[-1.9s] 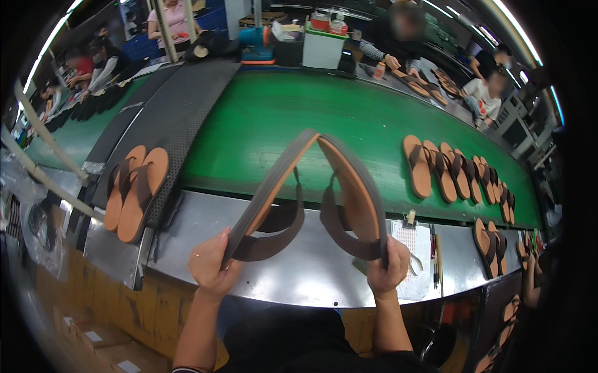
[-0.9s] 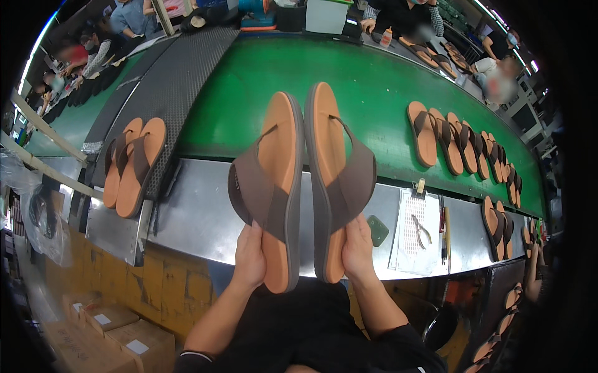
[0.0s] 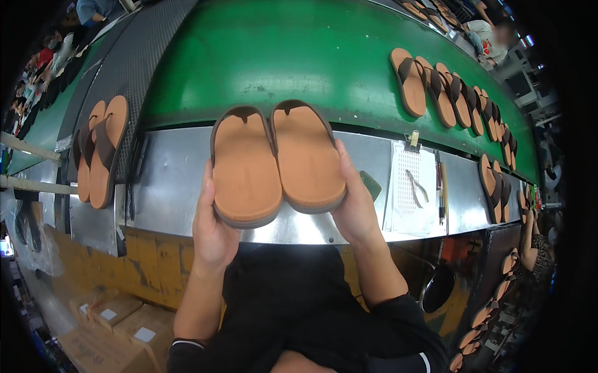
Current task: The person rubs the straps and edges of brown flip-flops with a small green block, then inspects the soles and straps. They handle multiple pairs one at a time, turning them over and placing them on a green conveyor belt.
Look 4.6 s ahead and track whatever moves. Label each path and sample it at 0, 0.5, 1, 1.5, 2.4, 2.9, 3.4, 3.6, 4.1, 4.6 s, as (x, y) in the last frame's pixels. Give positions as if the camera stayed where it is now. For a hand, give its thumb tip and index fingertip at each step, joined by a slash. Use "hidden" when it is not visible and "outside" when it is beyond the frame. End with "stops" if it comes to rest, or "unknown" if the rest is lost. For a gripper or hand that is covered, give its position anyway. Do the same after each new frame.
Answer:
tan flip-flop with brown strap: (246, 170) (233, 172) (232, 237) (240, 250) (235, 257) (235, 250) (243, 248) (235, 249) (232, 238) (217, 191)
tan flip-flop with brown strap: (307, 159) (297, 167) stops
small green block: (370, 186) (370, 186) (370, 186) (367, 188) (275, 247) (281, 243) (277, 231) (276, 238) (318, 159) (352, 150)
left hand: (205, 177)/(226, 151) (208, 202)/(217, 163) (165, 187)/(176, 162) (194, 185)/(205, 184) (194, 198)/(202, 194) (211, 198)/(212, 195) (219, 194)/(219, 192) (207, 194)/(210, 194) (189, 210)/(200, 183) (206, 193)/(202, 172)
right hand: (348, 153)/(326, 139) (321, 183)/(328, 158) (281, 279)/(269, 217) (364, 194)/(378, 171) (271, 245)/(268, 208) (275, 238)/(267, 207) (272, 226)/(269, 193) (271, 234)/(264, 202) (315, 161)/(344, 121) (354, 144)/(361, 132)

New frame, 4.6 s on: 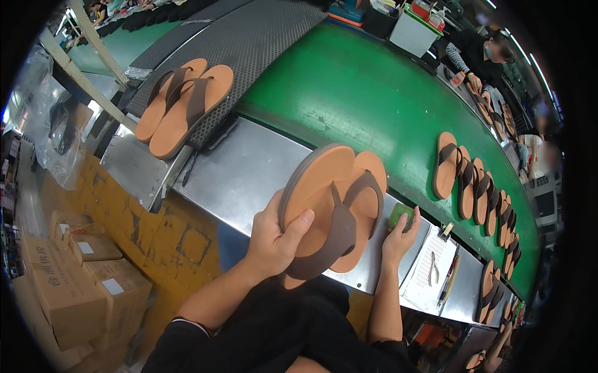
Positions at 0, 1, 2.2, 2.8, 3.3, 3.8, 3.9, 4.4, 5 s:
tan flip-flop with brown strap: (316, 213) (243, 287) (238, 305) (240, 300) (239, 298) (236, 297) (236, 298) (231, 297) (244, 268)
small green block: (401, 218) (366, 262) (314, 294) (329, 305) (320, 304) (341, 274) (348, 279) (314, 303) (385, 249)
left hand: (310, 211)/(304, 188) (291, 307)/(273, 290) (290, 312)/(267, 294) (291, 307)/(269, 286) (290, 302)/(266, 287) (289, 307)/(265, 286) (287, 307)/(265, 287) (285, 307)/(264, 288) (282, 273)/(258, 251)
right hand: (406, 215)/(414, 207) (360, 262)/(371, 238) (301, 298)/(309, 272) (311, 298)/(321, 272) (308, 298)/(313, 277) (327, 265)/(340, 244) (333, 273)/(345, 250) (302, 295)/(306, 272) (380, 240)/(390, 230)

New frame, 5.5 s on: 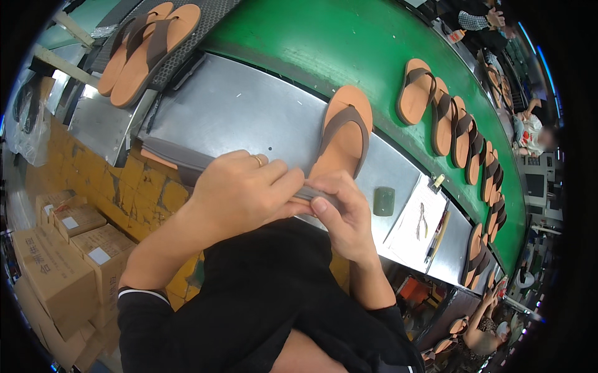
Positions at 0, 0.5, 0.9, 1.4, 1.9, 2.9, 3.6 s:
tan flip-flop with brown strap: (238, 182) (231, 181) (204, 172) (246, 184) (291, 129) (302, 101) (290, 109)
tan flip-flop with brown strap: (343, 142) (343, 142) (343, 142) (343, 142) (343, 142) (358, 122) (342, 129)
left hand: (305, 205)/(282, 183) (302, 207)/(275, 187) (304, 199)/(283, 183) (320, 200)/(287, 172) (270, 99)/(264, 92) (277, 91)/(312, 91) (273, 133)/(296, 109)
right hand: (311, 200)/(305, 182) (330, 207)/(328, 191) (324, 205)/(330, 203) (367, 194)/(372, 192) (359, 189)/(374, 171) (414, 142)/(383, 123) (385, 167)/(375, 135)

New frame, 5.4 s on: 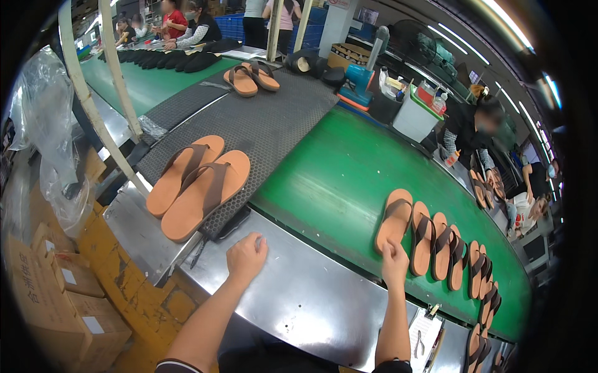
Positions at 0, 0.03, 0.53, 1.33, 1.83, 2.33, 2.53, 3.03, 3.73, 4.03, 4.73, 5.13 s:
tan flip-flop with brown strap: (393, 221) (393, 221) (393, 221) (385, 224) (329, 305) (336, 307) (345, 308) (342, 315) (371, 275) stops
tan flip-flop with brown strap: (421, 239) (421, 239) (420, 235) (410, 239) (377, 323) (377, 323) (377, 323) (377, 323) (369, 315) (382, 323) (368, 318) (367, 315)
left hand: (264, 242)/(260, 240) (264, 242)/(259, 240) (255, 235)/(252, 231) (258, 235)/(253, 232) (270, 244)/(264, 239) (320, 311)/(314, 288) (326, 317)/(320, 292) (313, 311)/(323, 294) (341, 317)/(338, 289) (363, 318)/(367, 300) (325, 302)/(353, 295) (337, 310)/(370, 295)
right hand: (386, 241)/(389, 236) (390, 247)/(394, 243) (408, 257)/(412, 254) (400, 227)/(401, 232) (389, 315)/(388, 306) (356, 322)/(368, 302) (372, 322)/(383, 302) (363, 330)/(376, 312) (391, 321)/(394, 307) (393, 333)/(406, 317) (372, 341)/(381, 316) (440, 340)/(442, 336)

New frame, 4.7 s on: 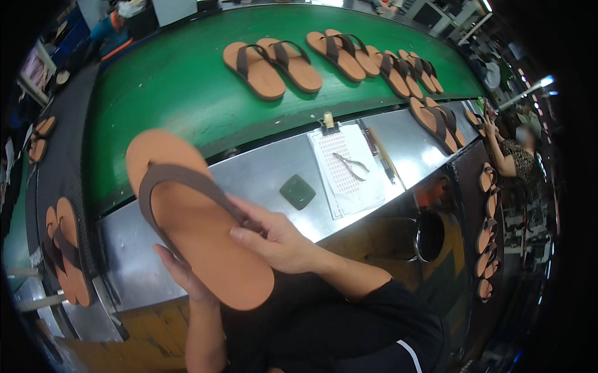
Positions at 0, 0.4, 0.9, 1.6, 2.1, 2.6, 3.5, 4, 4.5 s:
tan flip-flop with brown strap: (198, 219) (183, 221) (159, 222) (146, 242) (147, 244) (150, 240) (159, 239) (176, 234) (184, 234)
red-handled thread snips: (370, 144) (371, 136) (386, 127) (241, 215) (227, 214) (228, 215) (276, 178) (256, 212) (259, 212)
left hand: (150, 246)/(184, 207) (150, 246)/(182, 195) (123, 246)/(149, 190) (126, 258)/(159, 207) (132, 261)/(169, 206) (136, 257)/(175, 205) (137, 255)/(171, 205) (154, 252)/(190, 204) (160, 250)/(196, 204)
right hand: (235, 234)/(226, 197) (374, 145)/(372, 140) (386, 132)/(384, 129) (253, 226)/(237, 199) (239, 221)/(224, 198) (241, 218)/(225, 198) (278, 191)/(280, 165) (271, 220)/(264, 197) (275, 218)/(267, 199)

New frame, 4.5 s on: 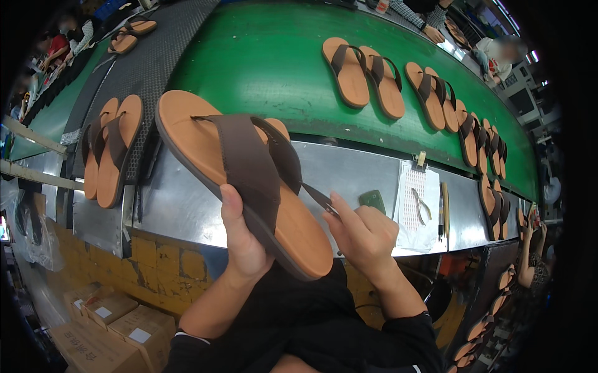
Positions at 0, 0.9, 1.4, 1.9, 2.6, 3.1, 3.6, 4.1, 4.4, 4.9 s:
tan flip-flop with brown strap: (275, 131) (275, 131) (286, 188) (289, 187) (288, 194) (305, 191) (301, 202) (303, 189) (308, 185) (303, 159)
tan flip-flop with brown strap: (246, 185) (330, 193) (351, 173) (359, 180) (334, 193) (343, 189) (340, 190) (354, 182) (362, 179) (355, 159)
red-handled thread snips: (323, 201) (422, 212) stops
left hand: (210, 188)/(266, 164) (309, 204)/(311, 186) (277, 216)/(254, 189) (251, 180)/(254, 159) (274, 218)/(259, 196) (285, 204)/(302, 197) (296, 212)/(311, 201) (283, 211)/(293, 198) (286, 208)/(287, 192) (275, 202)/(260, 179)
right hand: (327, 215)/(332, 193) (350, 214)/(343, 193) (384, 179)/(358, 172) (400, 184)/(376, 177) (346, 209)/(358, 187) (347, 203)/(336, 191) (338, 212)/(326, 202) (358, 211)/(357, 188) (369, 206)/(378, 179) (374, 196)/(386, 173)

